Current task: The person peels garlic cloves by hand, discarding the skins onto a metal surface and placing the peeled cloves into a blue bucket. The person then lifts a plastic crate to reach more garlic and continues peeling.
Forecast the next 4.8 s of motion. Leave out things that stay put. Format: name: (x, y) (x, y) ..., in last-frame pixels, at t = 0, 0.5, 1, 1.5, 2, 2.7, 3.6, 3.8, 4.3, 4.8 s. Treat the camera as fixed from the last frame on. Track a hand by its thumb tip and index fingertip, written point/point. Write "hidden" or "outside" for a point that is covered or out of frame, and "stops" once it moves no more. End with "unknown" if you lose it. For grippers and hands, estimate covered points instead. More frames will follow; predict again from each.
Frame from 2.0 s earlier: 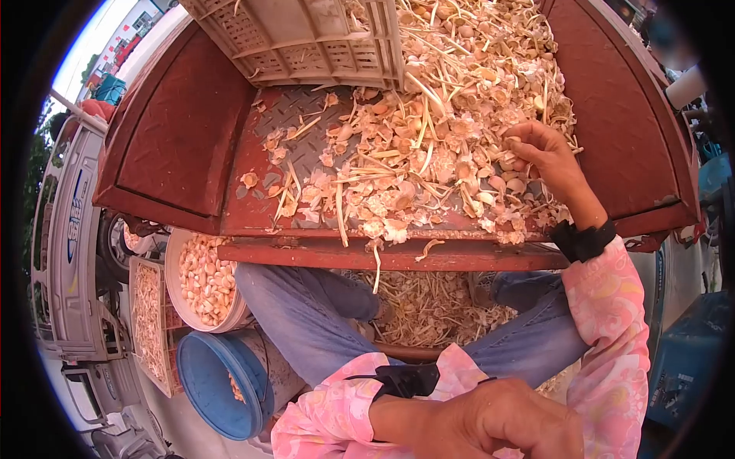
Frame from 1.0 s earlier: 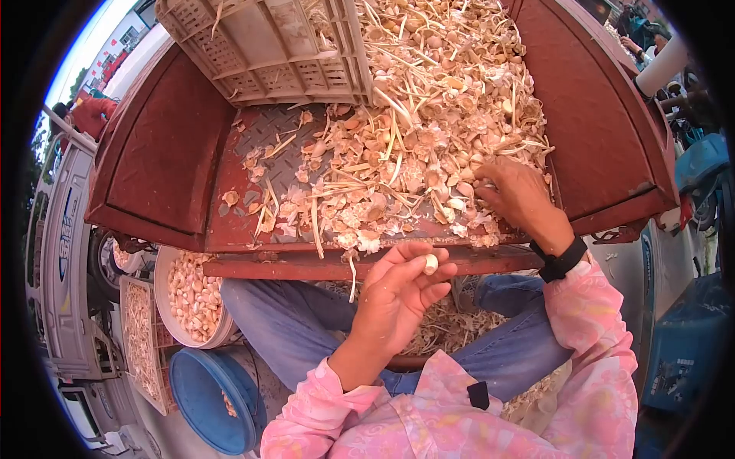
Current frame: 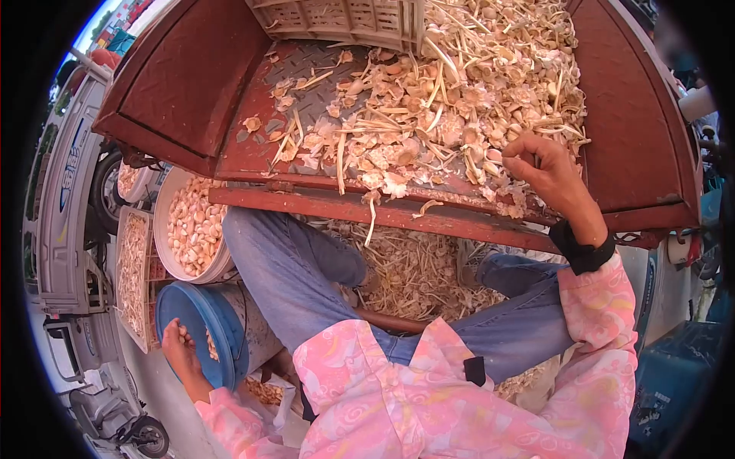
slender garlic clove: hidden hidden hidden (435, 177) (406, 231) (369, 297) hidden hidden hidden hidden
white garlic clove: hidden hidden hidden hidden hidden hidden (499, 155) (499, 155) (503, 152) (553, 239)
left hand: (174, 320)/(179, 317) (385, 234)/(394, 215) (458, 167)/(470, 159) (443, 193)/(442, 172) (220, 246)/(231, 227) (350, 265)/(382, 281) (454, 226)/(460, 203) (489, 187)/(493, 173) (507, 172)/(502, 148) (529, 233)/(544, 221)
right hand: (509, 163)/(510, 157) (492, 162)/(498, 158) (508, 166)/(508, 150) (466, 213)/(460, 184) (496, 184)/(492, 151) (405, 335)/(366, 284) (534, 192)/(528, 179) (534, 182)/(529, 169) (530, 160)/(529, 149) (529, 166)/(530, 158)

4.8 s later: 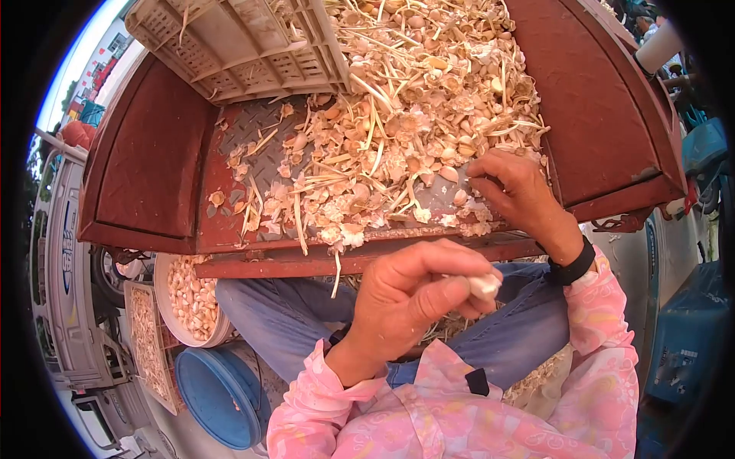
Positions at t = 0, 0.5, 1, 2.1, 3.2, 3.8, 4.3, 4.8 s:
white garlic clove: hidden hidden hidden hidden hidden (432, 162) (451, 182) (476, 199)
left hand: (457, 284)/(480, 262) outside (454, 395)/(489, 380) (435, 209)/(437, 192) outside outside (179, 301)/(179, 298) (360, 197)/(363, 171)
right hand: (481, 182)/(480, 173) (471, 189)/(465, 177) (472, 180)/(457, 164) (482, 174)/(483, 168) (438, 183)/(426, 167) (447, 191)/(442, 180) (455, 184)/(453, 171) outside

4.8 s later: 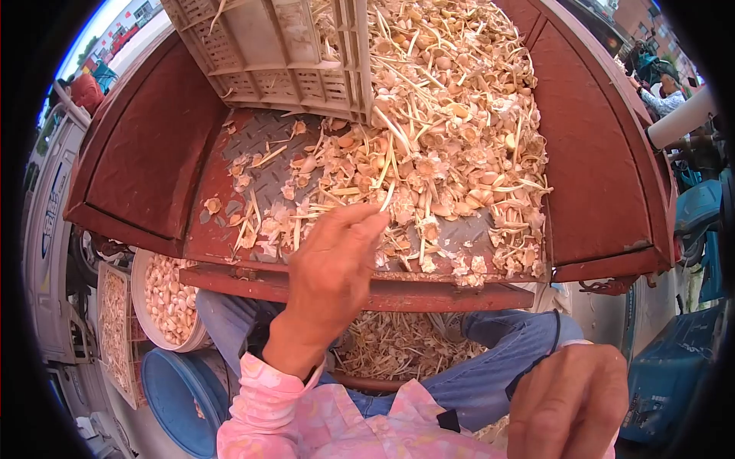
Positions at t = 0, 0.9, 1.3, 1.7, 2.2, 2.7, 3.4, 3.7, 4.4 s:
white garlic clove: (487, 261) (593, 372) (408, 279) hidden hidden hidden hidden hidden hidden
long cream garlic clove: hidden hidden hidden hidden (425, 230) (419, 258) (402, 253) hidden hidden
left hand: (374, 242)/(383, 218) (430, 211)/(433, 198) (407, 242)/(421, 229) (150, 258)/(154, 246) (343, 284)/(341, 260) (417, 261)/(417, 240) (398, 255)/(406, 232) outside outside
right hand: outside (594, 348)/(590, 324) (421, 283)/(423, 266) (437, 248)/(428, 239) (428, 238)/(434, 223) (423, 272)/(430, 260) (428, 248)/(431, 251) (441, 212)/(441, 201) (429, 218)/(444, 212)

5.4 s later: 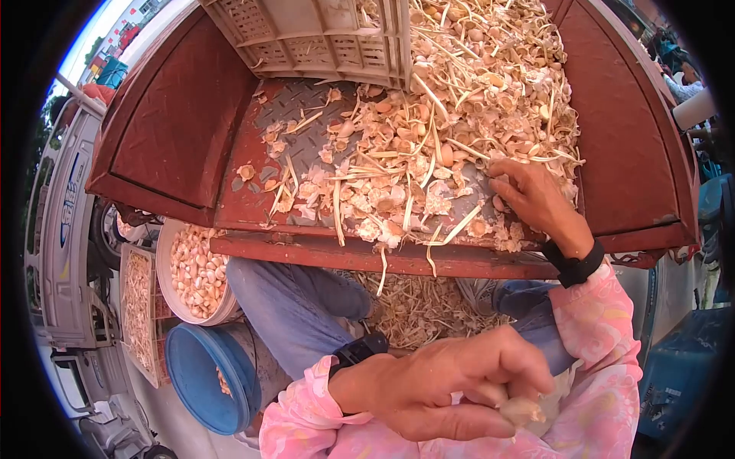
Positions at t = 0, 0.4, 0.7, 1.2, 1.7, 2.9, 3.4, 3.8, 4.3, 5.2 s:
long cream garlic clove: (520, 410) (507, 337) (494, 288) (477, 239) (470, 252) hidden hidden hidden hidden hidden
left hand: (498, 438)/(546, 382) outside outside (471, 216)/(482, 210) (469, 224)/(477, 222) (173, 259)/(173, 250) (457, 163)/(455, 152) (463, 170)/(463, 158) (456, 160)/(450, 159) (499, 206)/(488, 198)
right hand: (497, 184)/(495, 174) (509, 196)/(513, 186) (502, 203)/(510, 195) (484, 219)/(476, 212) (491, 212)/(489, 206) (480, 177)/(473, 162) (482, 187)/(477, 171) (487, 196)/(477, 184) (509, 212)/(493, 197) (486, 154)/(476, 142)

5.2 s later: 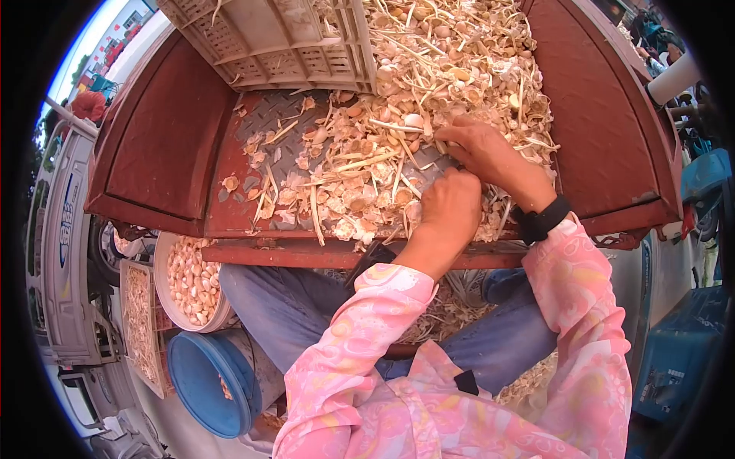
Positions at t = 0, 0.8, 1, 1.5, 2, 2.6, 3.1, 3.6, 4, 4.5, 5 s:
handful of garlic cloves: hidden (421, 211) (436, 216) (449, 252) (176, 257) hidden hidden hidden hidden hidden hidden
garlic clove with papery skin: hidden hidden hidden hidden hidden hidden hidden hidden hidden (386, 249) (226, 450)
left hand: (471, 197)/(460, 190) (414, 175)/(442, 182) (417, 177)/(447, 187) (438, 206)/(472, 217) (157, 254)/(168, 243) (336, 179)/(338, 165) (434, 148)/(431, 139) (416, 157)/(407, 148) (418, 156)/(405, 162) (388, 229)/(411, 226) (211, 440)/(219, 437)
right hand: (454, 148)/(443, 137) (457, 175)/(450, 163) (468, 179)/(466, 168) (460, 217)/(457, 201) (454, 197)/(447, 186) (465, 136)/(464, 128) (491, 161)/(498, 157) (492, 157)/(486, 145) (480, 159)/(477, 150) (418, 287)/(409, 264) (468, 176)/(460, 177)

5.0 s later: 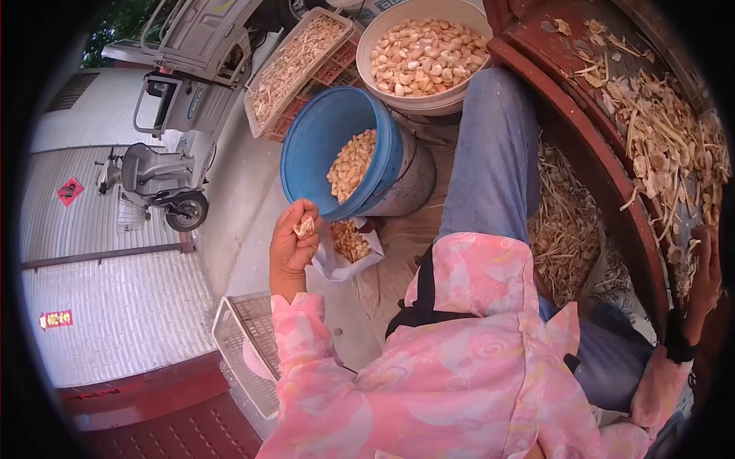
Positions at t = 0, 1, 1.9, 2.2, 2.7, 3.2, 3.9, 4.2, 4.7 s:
small white garlic clove: hidden hidden (699, 200) (699, 203) (582, 22) hidden hidden hidden hidden
left hand: (297, 203)/(312, 208) (684, 186)/(688, 175) (700, 186)/(702, 180) (699, 211)/(709, 188) (580, 12)/outside (673, 130)/(686, 121) (697, 198)/(702, 200) (691, 197)/(695, 186) (687, 210)/(689, 209)
right hand: (704, 240)/(699, 233) (717, 222)/(719, 211) (696, 216)/(700, 218) (692, 216)/(698, 217) (699, 191)/(703, 166) (699, 183)/(695, 175) (714, 209)/(712, 205) (711, 223)/(710, 220) (695, 231)/(698, 224)

